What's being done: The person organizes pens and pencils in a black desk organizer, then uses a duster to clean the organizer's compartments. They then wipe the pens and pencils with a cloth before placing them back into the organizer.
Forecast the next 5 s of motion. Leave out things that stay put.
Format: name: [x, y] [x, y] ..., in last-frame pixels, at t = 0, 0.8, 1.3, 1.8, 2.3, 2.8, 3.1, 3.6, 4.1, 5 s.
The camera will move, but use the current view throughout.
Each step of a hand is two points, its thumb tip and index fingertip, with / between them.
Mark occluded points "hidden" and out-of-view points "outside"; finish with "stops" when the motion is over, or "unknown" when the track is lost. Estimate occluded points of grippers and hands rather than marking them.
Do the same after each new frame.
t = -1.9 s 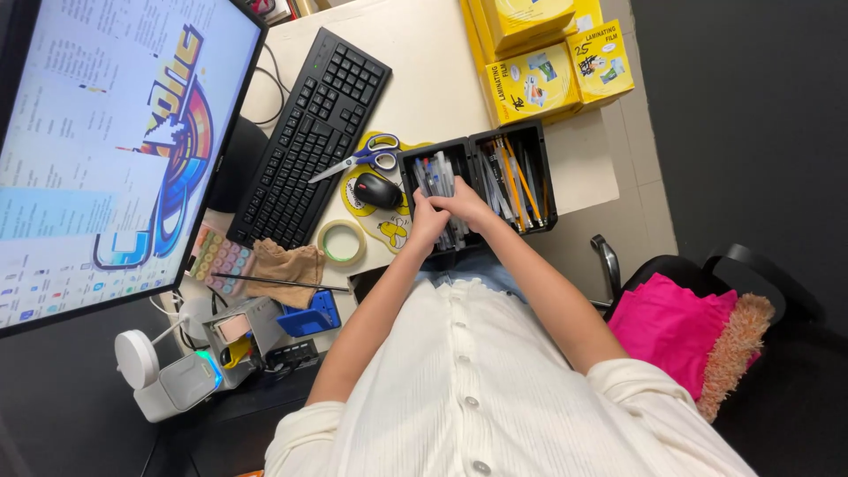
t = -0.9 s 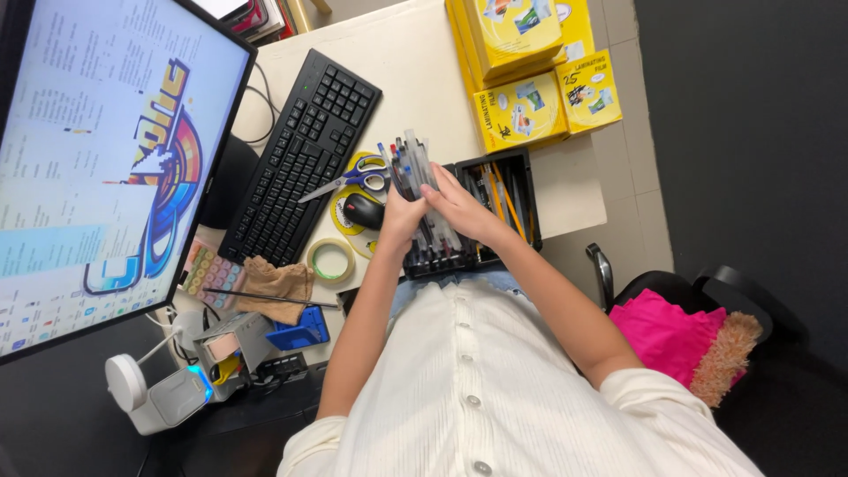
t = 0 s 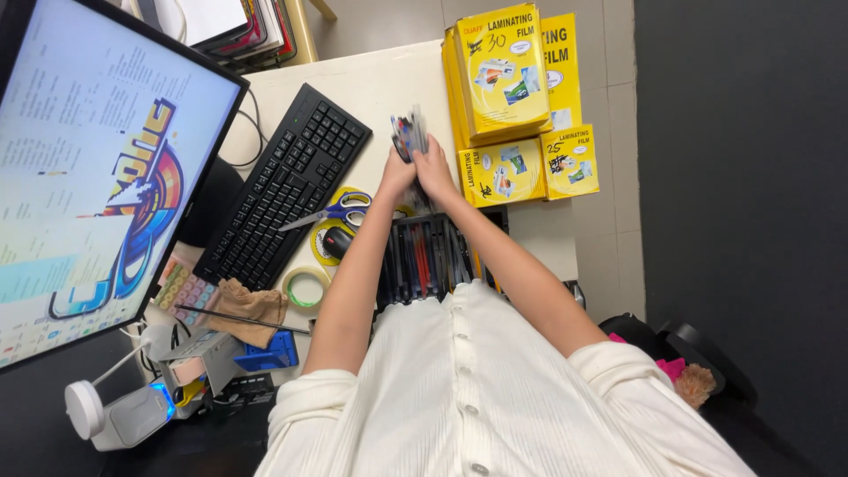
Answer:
large bunch of clear pens: [415, 156] [429, 159] [438, 162] stops
small bunch of red and blue pens: [417, 261] [417, 261] [417, 261] [417, 261] [417, 261] [435, 254] [432, 256] [431, 259] stops
left hand: [423, 155]/[410, 141] [404, 190]/[396, 170] [431, 276]/[403, 266] [448, 287]/[413, 266] [442, 282]/[404, 261] [438, 299]/[414, 267] [437, 289]/[405, 264] [431, 278]/[421, 266] [429, 279]/[423, 269] [433, 281]/[428, 276]
right hand: [415, 150]/[430, 131] [423, 202]/[421, 171] [430, 294]/[432, 273] [433, 305]/[432, 288] [421, 318]/[418, 307] [429, 307]/[433, 297] [428, 308]/[432, 296] [418, 296]/[442, 271] [417, 294]/[440, 268] [426, 301]/[437, 271]

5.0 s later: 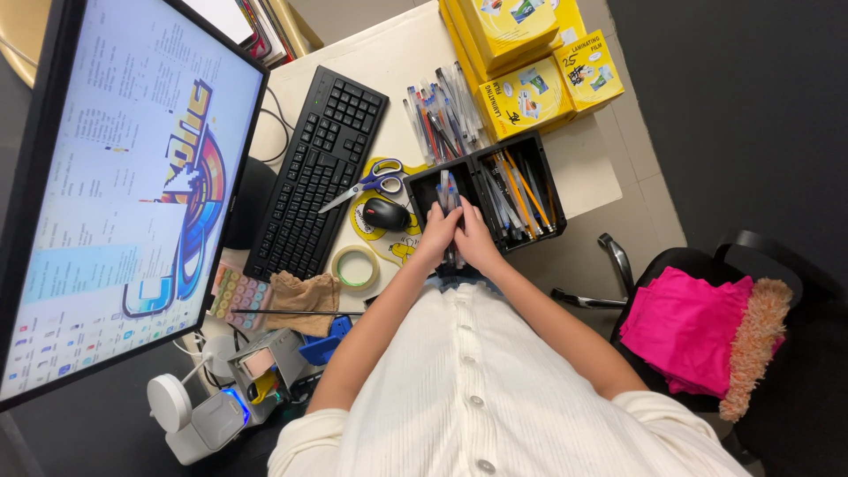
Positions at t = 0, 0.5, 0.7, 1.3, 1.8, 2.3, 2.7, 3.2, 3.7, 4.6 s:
small bunch of red and blue pens: [450, 212] [404, 121] [395, 107] [401, 134] [411, 128] stops
bunch of yellow pencils and pens: [517, 195] [517, 195] [517, 195] [517, 195] [517, 195] [505, 181] [512, 198] [514, 193] stops
left hand: [458, 207]/[452, 208] [408, 103]/[404, 95] [399, 89]/[395, 85] [403, 136]/[387, 126] [468, 162]/[477, 155] [530, 179]/[488, 174] [530, 184]/[496, 183] [543, 185]/[502, 187] [542, 186]/[506, 185] [545, 178]/[508, 182]
right hand: [455, 225]/[461, 194] [413, 127]/[411, 86] [402, 110]/[402, 77] [406, 137]/[404, 110] [495, 171]/[505, 147] [491, 200]/[524, 174] [521, 199]/[529, 184] [521, 200]/[527, 185] [534, 199]/[537, 178] [534, 198]/[541, 180]

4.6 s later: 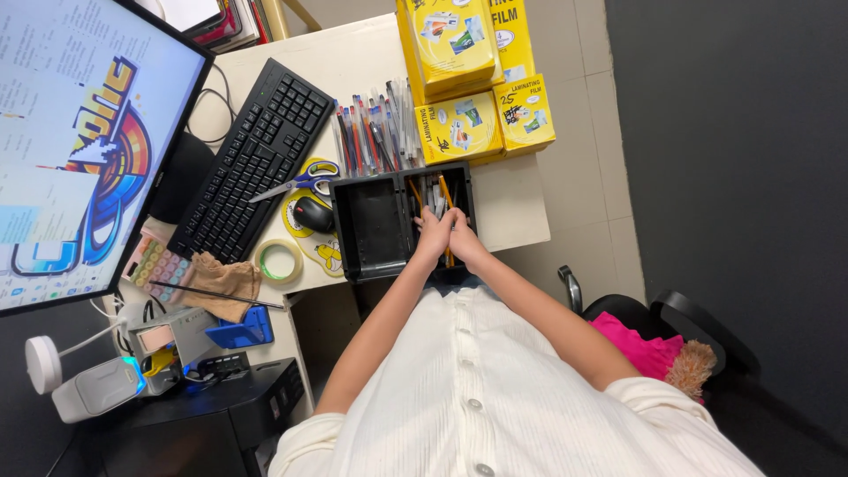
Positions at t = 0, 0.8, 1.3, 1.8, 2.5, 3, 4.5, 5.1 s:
bunch of yellow pencils and pens: [437, 216] [441, 213] [444, 215] [447, 213] [445, 216] [435, 217] [362, 119] [371, 133]
left hand: [453, 208]/[424, 205] [456, 210]/[431, 206] [457, 211]/[436, 207] [454, 209]/[436, 207] [450, 206]/[434, 205] [445, 211]/[425, 204] [344, 144]/[329, 121] [444, 224]/[421, 210]
right hand: [437, 226]/[452, 209] [443, 226]/[455, 206] [443, 228]/[455, 209] [443, 222]/[453, 204] [444, 217]/[452, 208] [441, 226]/[449, 190] [374, 140]/[375, 107] [415, 246]/[412, 222]

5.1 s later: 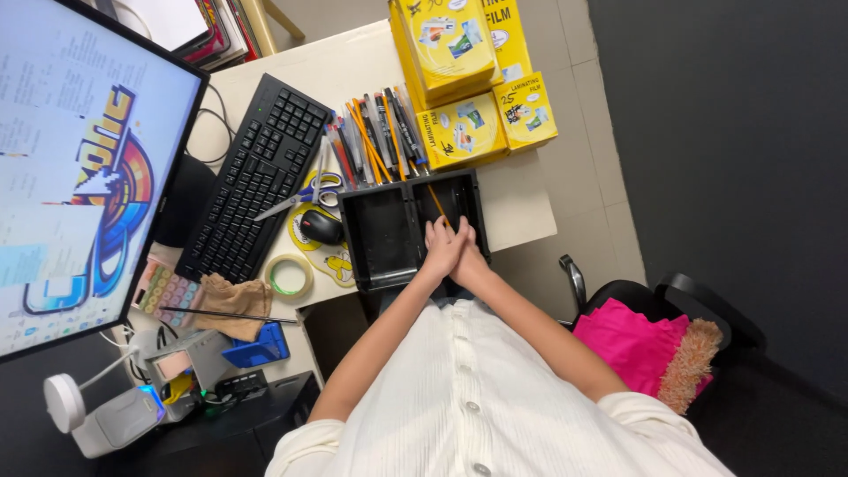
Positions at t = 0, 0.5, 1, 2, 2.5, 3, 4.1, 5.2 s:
yellow pencil with a few dark pens: [443, 217] [462, 224] [467, 225] [463, 217] [454, 233] [434, 223] [343, 192] [343, 192]
left hand: [466, 229]/[440, 216] [465, 228]/[439, 219] [471, 229]/[440, 217] [466, 232]/[446, 222] [449, 221]/[459, 226] [432, 205]/[439, 209] [326, 271]/[329, 262] [380, 294]/[380, 283]
right hand: [438, 253]/[433, 230] [455, 258]/[452, 238] [463, 261]/[457, 244] [456, 241]/[449, 226] [457, 241]/[459, 217] [458, 237]/[443, 218] [350, 305]/[339, 298] [387, 303]/[382, 282]

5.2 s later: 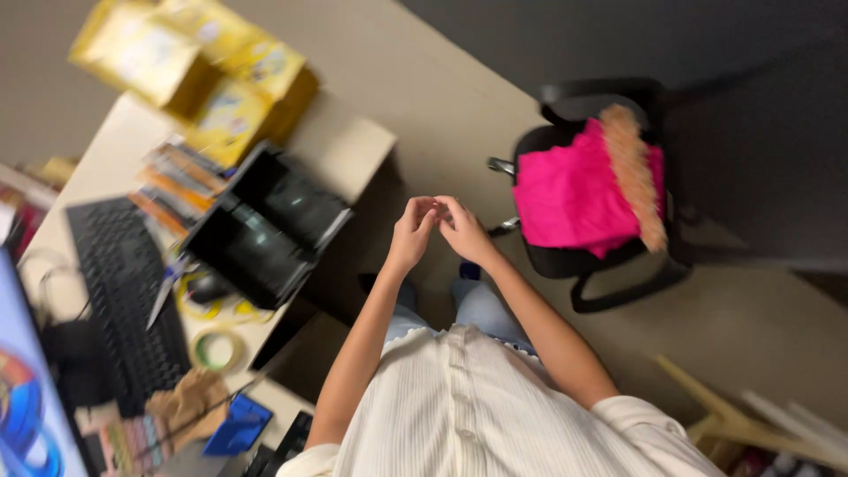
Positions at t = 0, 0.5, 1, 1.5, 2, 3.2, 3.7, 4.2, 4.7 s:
black two-compartment organizer: [268, 224] [268, 224] [268, 224] [268, 224] [268, 224] [425, 148] [533, 124] [631, 143] [652, 147]
fluffy orange duster: [633, 178] [633, 178] [515, 94] [517, 105] [597, 204] [609, 198] [639, 243] [831, 224] [749, 234]
left hand: [434, 209]/[434, 200] [469, 215]/[465, 198] [487, 197]/[481, 184] [478, 194]/[474, 185] [524, 239]/[522, 230] [433, 184]/[427, 165] [529, 158]/[527, 163] [632, 122]/[636, 137] [611, 134]/[626, 143]
right hand: [439, 221]/[437, 199] [471, 213]/[470, 198] [520, 172]/[542, 142] [498, 179]/[507, 178] [538, 263]/[530, 260] [549, 257]/[544, 264] [612, 267]/[624, 273] [656, 280]/[650, 290] [615, 289]/[618, 302]

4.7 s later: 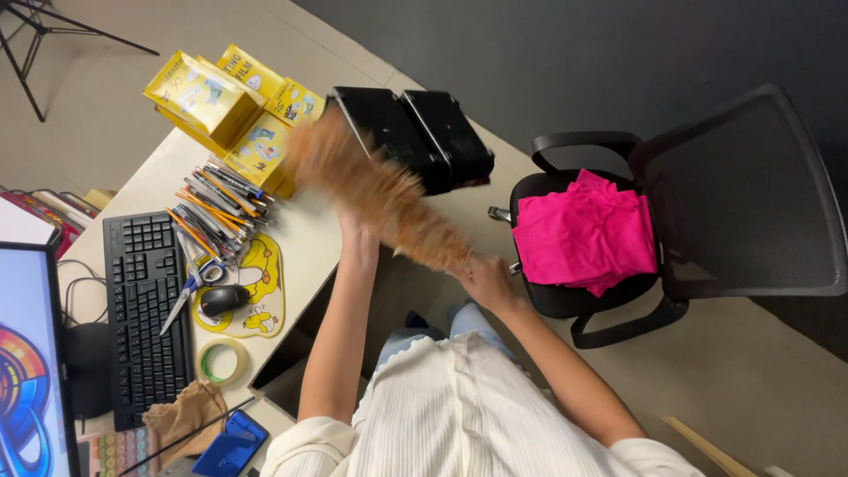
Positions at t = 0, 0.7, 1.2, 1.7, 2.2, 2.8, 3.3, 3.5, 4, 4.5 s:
black two-compartment organizer: [408, 143] [389, 164] [373, 201] [357, 223] [342, 209] [386, 240] [442, 229] [446, 240] [434, 222] [444, 215]
fluffy orange duster: [378, 193] [380, 202] [366, 256] [452, 164] [434, 141] [474, 135] [411, 168] [366, 219] [396, 243] [418, 206]
left hand: [346, 171]/[365, 166] [324, 213]/[339, 207] [301, 252]/[320, 237] [300, 271]/[306, 262] [298, 275]/[309, 256] [337, 271]/[347, 256] [417, 245]/[391, 246] [419, 251]/[391, 244] [374, 246]/[366, 242] [384, 236]/[381, 231]
right hand: [456, 259]/[473, 263] [457, 264]/[465, 258] [453, 275]/[476, 271] [497, 234]/[500, 235] [470, 234]/[475, 232] [472, 225]/[473, 203] [445, 257]/[443, 243] [454, 284]/[447, 271] [485, 285]/[474, 256] [498, 264]/[487, 236]

